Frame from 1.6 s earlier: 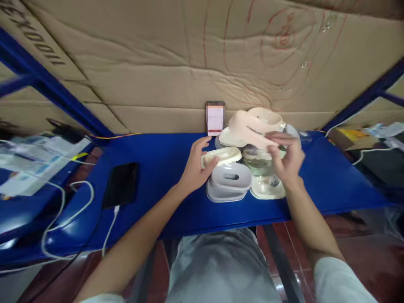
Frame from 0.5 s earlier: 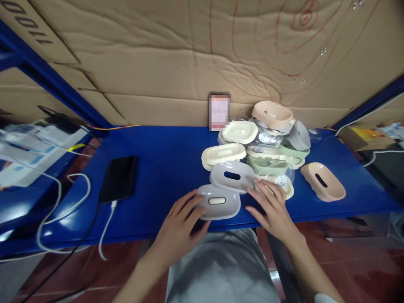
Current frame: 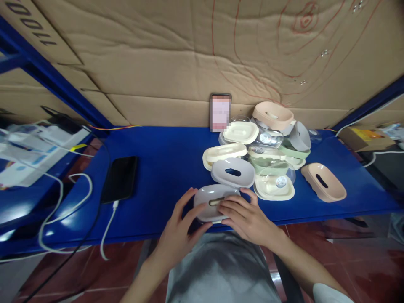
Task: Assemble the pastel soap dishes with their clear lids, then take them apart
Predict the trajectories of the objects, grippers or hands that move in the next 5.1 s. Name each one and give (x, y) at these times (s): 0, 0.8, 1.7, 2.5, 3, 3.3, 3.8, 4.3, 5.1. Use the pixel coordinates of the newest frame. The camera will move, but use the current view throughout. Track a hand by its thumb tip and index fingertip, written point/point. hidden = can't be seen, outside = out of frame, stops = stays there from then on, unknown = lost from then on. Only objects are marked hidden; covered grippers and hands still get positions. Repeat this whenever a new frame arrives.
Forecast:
gray soap dish: (233, 173) (233, 173) (233, 173) (191, 148) (232, 242) (228, 212) (226, 190) (223, 191) (224, 197)
gray soap dish: (216, 203) (272, 148) (303, 180) (304, 175) stops
clear lid with sticker: (278, 181) (278, 181) (278, 181) (278, 181) (278, 181) (278, 181) (278, 181) (278, 181) (270, 195)
left hand: (205, 218)/(206, 204) (216, 200)/(219, 187) (192, 183)/(199, 168) (183, 160)/(184, 157) (200, 211)/(210, 217) (200, 193)/(206, 189) (214, 210)/(212, 185) (214, 208)/(217, 193) (214, 213)/(217, 200)
right hand: (222, 220)/(216, 211) (276, 158)/(274, 147) (298, 195)/(312, 182) (305, 194)/(317, 179) (251, 273)/(279, 246) (245, 227)/(241, 216) (234, 207)/(233, 194) (234, 210)/(230, 197) (262, 207)/(266, 200)

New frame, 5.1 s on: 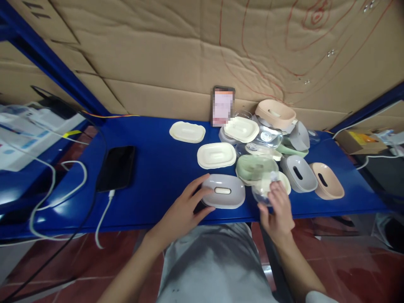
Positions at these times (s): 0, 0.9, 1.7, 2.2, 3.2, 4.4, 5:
gray soap dish: (223, 191) (218, 192) (223, 196) (197, 185) (158, 131) stops
cream soap dish base: (217, 156) (217, 156) (217, 156) (217, 156) (203, 174) hidden hidden
green soap dish: (256, 168) (256, 168) (256, 168) (256, 168) (256, 168) (210, 189) (209, 192)
clear lid with sticker: (268, 190) (220, 186) (221, 190) (196, 179) (156, 125) stops
left hand: (212, 206)/(215, 193) (211, 208)/(210, 182) (206, 208)/(209, 188) (186, 196)/(189, 174) (201, 188)/(204, 186) (203, 206)/(207, 189) (198, 154)/(206, 146)
right hand: (259, 202)/(265, 195) (239, 205)/(224, 193) (230, 211)/(216, 204) (227, 211)/(221, 192) (228, 204)/(222, 193) (215, 207)/(207, 197) (217, 212)/(212, 200)

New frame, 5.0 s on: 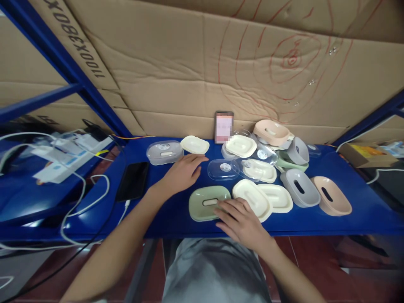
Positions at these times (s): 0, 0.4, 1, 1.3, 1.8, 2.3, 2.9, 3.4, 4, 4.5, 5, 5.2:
cream soap dish base: (194, 145) (194, 145) (194, 145) (194, 145) (194, 145) (194, 145) (205, 155) (207, 189) (199, 200) (189, 194) (187, 190) (184, 188)
cream soap dish base: (252, 199) (252, 199) (252, 199) (252, 199) (252, 199) (252, 199) (256, 196) (253, 196) (241, 198) (230, 194) (225, 196) (221, 198)
green soap dish: (210, 203) (210, 203) (210, 203) (210, 203) (209, 202) (169, 170) (170, 161) stops
clear lid with sticker: (223, 168) (216, 168) (209, 186) (211, 198) (211, 199) (168, 164) (170, 156) stops
left hand: (201, 168)/(208, 161) (210, 179)/(211, 168) (195, 197)/(195, 189) (203, 218)/(204, 207) (203, 217)/(205, 207) (160, 180)/(160, 171) (211, 166)/(213, 162) (206, 205)/(208, 204) (187, 216)/(186, 202) (185, 210)/(185, 200) (183, 207)/(181, 198) (182, 204)/(181, 198)
right hand: (217, 223)/(213, 211) (229, 210)/(224, 201) (224, 217)/(224, 191) (224, 217)/(218, 200) (225, 216)/(217, 202) (226, 214)/(220, 202) (240, 201)/(234, 193) (243, 208)/(237, 198) (233, 216)/(224, 206) (225, 216)/(222, 198) (226, 213)/(222, 199) (227, 215)/(218, 200)

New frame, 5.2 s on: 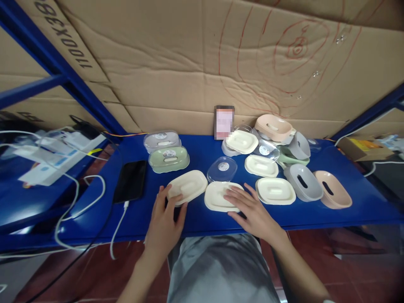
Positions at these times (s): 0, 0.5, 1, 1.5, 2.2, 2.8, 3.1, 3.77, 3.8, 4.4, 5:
gray soap dish: (303, 182) (303, 182) (303, 182) (303, 182) (302, 178) (217, 205) (212, 206) (211, 208) (212, 208) (209, 209) (212, 181)
cream soap dish base: (187, 187) (186, 186) (184, 186) (182, 187) (181, 189) (181, 189) (181, 189) (181, 189) (181, 189) (181, 189) (177, 184)
cream soap dish base: (225, 196) (222, 201) (222, 199) (219, 199) (215, 208) (210, 223) hidden hidden hidden hidden hidden
clear lid with sticker: (222, 168) (222, 168) (222, 168) (222, 168) (222, 168) (222, 168) (222, 168) (213, 176) (214, 178) (204, 205) (211, 177)
left hand: (185, 203)/(183, 197) (182, 204)/(183, 199) (180, 204)/(182, 199) (179, 205)/(183, 196) (202, 223)/(208, 220) (201, 223)/(208, 208) (202, 223)/(206, 217) (201, 224)/(202, 215) (201, 224)/(202, 213) (202, 223)/(195, 196) (188, 209)/(182, 193)
right hand: (231, 213)/(222, 197) (232, 214)/(228, 190) (239, 207)/(235, 197) (235, 206)/(227, 190) (291, 185)/(296, 178) (220, 227)/(210, 216) (220, 229)/(206, 220) (220, 189)/(213, 169) (220, 191)/(213, 171) (211, 228)/(205, 198) (212, 191)/(216, 168)

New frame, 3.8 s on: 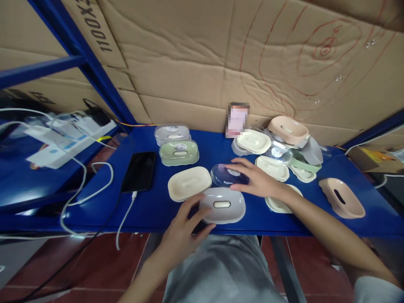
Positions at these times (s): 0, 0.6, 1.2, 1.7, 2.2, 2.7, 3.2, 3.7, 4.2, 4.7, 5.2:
gray soap dish: (222, 205) (219, 206) (223, 178) (203, 136) stops
cream soap dish base: (189, 183) (189, 183) (186, 178) (195, 186) (216, 208) (217, 206) (217, 206) (215, 212) (200, 203) (186, 192) (186, 192)
cream soap dish base: (254, 141) (254, 141) (254, 141) (254, 141) (253, 141) (252, 157) (252, 191) (229, 198) (227, 182) (219, 187) (211, 202)
clear lid with sticker: (230, 174) (219, 200) (224, 173) (203, 131) stops
left hand: (209, 221)/(211, 210) (210, 220)/(205, 192) (196, 204)/(192, 187) (193, 207)/(198, 198) (209, 224)/(215, 221) (209, 222)/(215, 218) (209, 222)/(212, 219) (206, 223)/(206, 221) (190, 213)/(188, 216) (207, 216)/(216, 203) (210, 220)/(216, 218)
right hand: (230, 189)/(224, 168) (219, 226)/(215, 195) (221, 189)/(226, 165) (205, 140)/(209, 124) (251, 159)/(247, 145) (263, 168)/(255, 164) (265, 205)/(258, 199) (243, 213)/(235, 206) (238, 202)/(230, 191) (248, 165)/(247, 154) (244, 192)/(242, 177)

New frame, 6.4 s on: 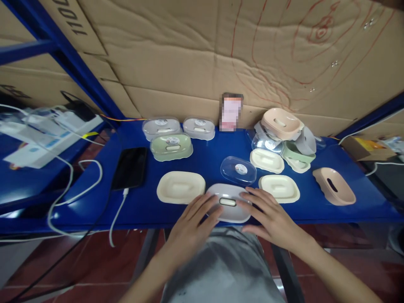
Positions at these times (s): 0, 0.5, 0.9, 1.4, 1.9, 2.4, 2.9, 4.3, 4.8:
cream soap dish base: (181, 187) (181, 187) (181, 187) (181, 187) (178, 190) (206, 193) (208, 193) (209, 194) (209, 208)
cream soap dish base: (279, 189) (279, 189) (279, 189) (279, 189) (279, 189) (279, 189) (278, 189) (247, 177) (247, 177)
gray soap dish: (228, 203) (226, 202) (225, 203) (226, 204) (223, 166) (203, 148) stops
pink soap dish: (282, 123) (282, 123) (282, 123) (282, 123) (282, 123) (282, 123) (282, 123) (257, 134) (209, 191)
clear lid with sticker: (239, 170) (238, 169) (226, 194) (227, 200) (225, 162) (204, 143) stops
left hand: (214, 219)/(223, 210) (212, 220)/(222, 213) (211, 217)/(214, 204) (212, 218)/(219, 203) (198, 205)/(199, 192) (202, 212)/(210, 200) (202, 208)/(208, 201) (199, 209)/(203, 194) (199, 208)/(203, 193)
right hand: (242, 226)/(235, 203) (244, 183)/(241, 167) (249, 210)/(238, 194) (240, 220)/(236, 205) (233, 179)/(229, 164) (219, 160)/(212, 139) (279, 206)/(275, 189) (264, 154)/(261, 142) (224, 209)/(215, 198)

